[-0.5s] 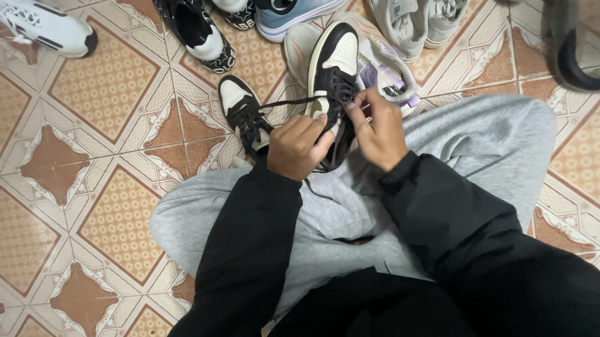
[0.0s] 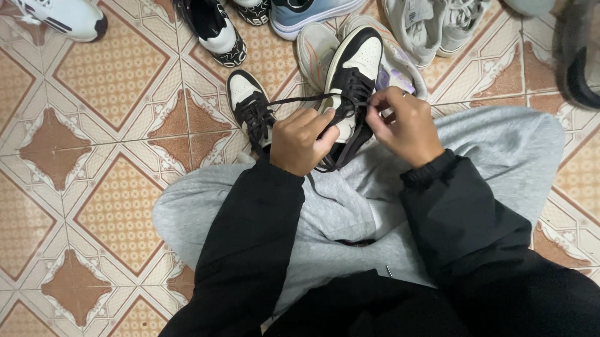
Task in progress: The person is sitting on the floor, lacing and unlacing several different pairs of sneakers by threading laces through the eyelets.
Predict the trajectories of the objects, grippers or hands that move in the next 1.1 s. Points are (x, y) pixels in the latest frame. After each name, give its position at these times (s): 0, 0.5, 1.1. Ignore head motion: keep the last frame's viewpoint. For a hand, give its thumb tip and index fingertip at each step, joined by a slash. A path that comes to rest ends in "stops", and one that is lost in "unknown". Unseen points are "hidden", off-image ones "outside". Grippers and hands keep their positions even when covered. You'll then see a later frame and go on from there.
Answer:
black and white sneaker: (352, 92) (328, 89) (295, 73)
black shoelace: (356, 99) (372, 88) (296, 77)
left hand: (335, 118)/(333, 108) (299, 114)/(299, 101) (271, 102)/(274, 92)
right hand: (373, 106)/(376, 107) (444, 71)/(453, 63) (411, 83)/(405, 76)

